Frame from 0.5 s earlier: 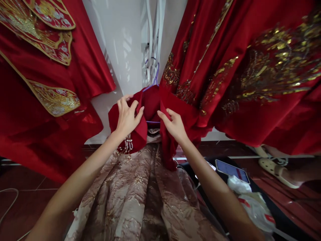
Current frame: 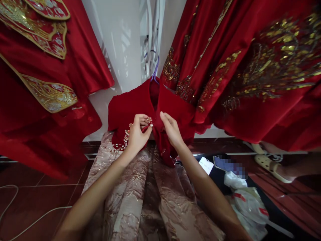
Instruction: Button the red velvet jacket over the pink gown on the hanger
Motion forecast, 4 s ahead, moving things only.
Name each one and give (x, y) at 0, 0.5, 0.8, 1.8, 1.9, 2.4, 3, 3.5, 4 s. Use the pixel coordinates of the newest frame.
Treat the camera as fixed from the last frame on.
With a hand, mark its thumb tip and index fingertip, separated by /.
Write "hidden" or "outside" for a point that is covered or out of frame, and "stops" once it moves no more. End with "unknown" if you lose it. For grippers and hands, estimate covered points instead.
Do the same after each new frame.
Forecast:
left hand: (151, 126)/(148, 119) (150, 129)/(150, 126) (150, 128)/(150, 125) (152, 127)/(153, 127) (152, 127)/(153, 127) (152, 126)/(153, 127) (155, 129)/(155, 125) (160, 140)/(162, 136) (138, 137)/(135, 135)
right hand: (160, 114)/(158, 121) (155, 132)/(157, 125) (156, 129)/(157, 124) (159, 124)/(157, 117) (159, 124)/(157, 118) (158, 125)/(157, 116) (159, 137)/(166, 124) (171, 138)/(166, 133) (154, 148)/(150, 143)

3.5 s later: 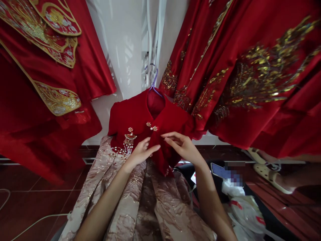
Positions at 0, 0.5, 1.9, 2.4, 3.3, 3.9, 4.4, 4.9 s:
left hand: (157, 144)/(159, 140) (136, 141)/(134, 139) (134, 144)/(128, 138) (134, 138)/(131, 130) (131, 134)/(131, 131) (128, 135)/(127, 132) (143, 153)/(140, 146) (141, 154)/(138, 141)
right hand: (167, 142)/(162, 137) (151, 151)/(147, 147) (144, 150)/(144, 145) (137, 133)/(138, 129) (137, 133)/(135, 132) (138, 138)/(136, 134) (146, 153)/(145, 147) (146, 153)/(148, 149)

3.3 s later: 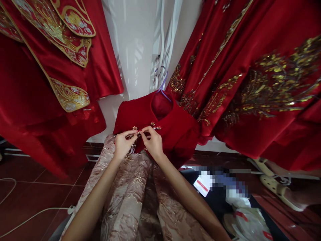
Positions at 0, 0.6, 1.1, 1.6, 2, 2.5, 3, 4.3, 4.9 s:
left hand: (137, 135)/(138, 131) (135, 135)/(133, 132) (148, 154)/(145, 147) (146, 155)/(143, 142) (137, 151)/(125, 139) (134, 148)/(127, 135) (135, 142)/(127, 129) (137, 151)/(134, 145) (138, 152)/(138, 150)
right hand: (143, 133)/(141, 133) (144, 139)/(142, 135) (150, 154)/(150, 149) (151, 154)/(153, 151) (151, 154)/(153, 151) (150, 155)/(153, 152) (150, 153)/(153, 151) (146, 156)/(142, 153) (145, 153)/(140, 144)

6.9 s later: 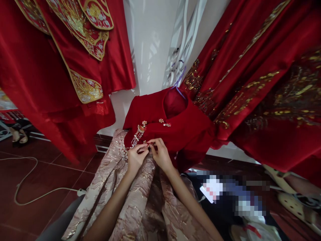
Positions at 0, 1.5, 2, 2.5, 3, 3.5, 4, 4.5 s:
left hand: (148, 150)/(148, 145) (149, 153)/(150, 150) (150, 152)/(149, 151) (146, 137)/(146, 136) (147, 131)/(148, 131) (148, 129)/(149, 128) (162, 126)/(164, 124) (168, 126)/(167, 126)
right hand: (152, 146)/(149, 143) (154, 151)/(152, 147) (152, 151)/(151, 149) (159, 155)/(157, 152) (163, 157)/(160, 153) (158, 156)/(156, 152) (169, 166)/(165, 162) (174, 156)/(170, 156)

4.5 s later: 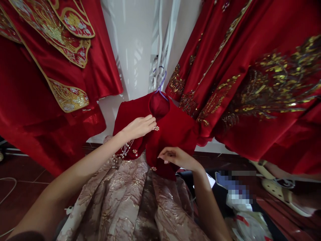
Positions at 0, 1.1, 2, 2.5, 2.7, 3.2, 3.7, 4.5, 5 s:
red velvet jacket: (156, 131) (160, 132) (158, 118) (123, 138) (107, 146) stops
pink brocade gown: (142, 193) (142, 193) (142, 193) (139, 190) (138, 192) (138, 191) (136, 189) (139, 193) (140, 192)
left hand: (154, 129)/(154, 129) (157, 128)/(158, 130) (119, 109)/(117, 99) unknown
right hand: (161, 158)/(159, 158) (168, 118)/(166, 115) (186, 114)/(188, 123) (188, 113)/(186, 115) (185, 113)/(185, 114) (188, 112)/(186, 115) (200, 125)/(198, 128) (203, 129)/(200, 132) (186, 108)/(184, 112)

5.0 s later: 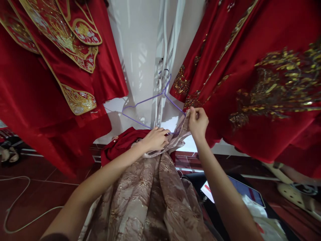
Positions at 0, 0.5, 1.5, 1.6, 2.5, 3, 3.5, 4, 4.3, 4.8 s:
red velvet jacket: (119, 145) (119, 145) (119, 145) (119, 145) (115, 126) (144, 121) (139, 125) (149, 124) (161, 124) (166, 128)
pink brocade gown: (147, 191) (149, 192) (141, 189) (142, 190) (141, 186) (145, 182) (142, 194) stops
left hand: (168, 142)/(167, 144) (166, 135)/(166, 137) (134, 108)/(135, 110) (133, 107)/(135, 109) (123, 103)/(123, 104) (154, 96)/(152, 99) (145, 97)/(144, 103) (146, 103)/(147, 103) (148, 107)/(150, 104) (152, 109)/(152, 105)

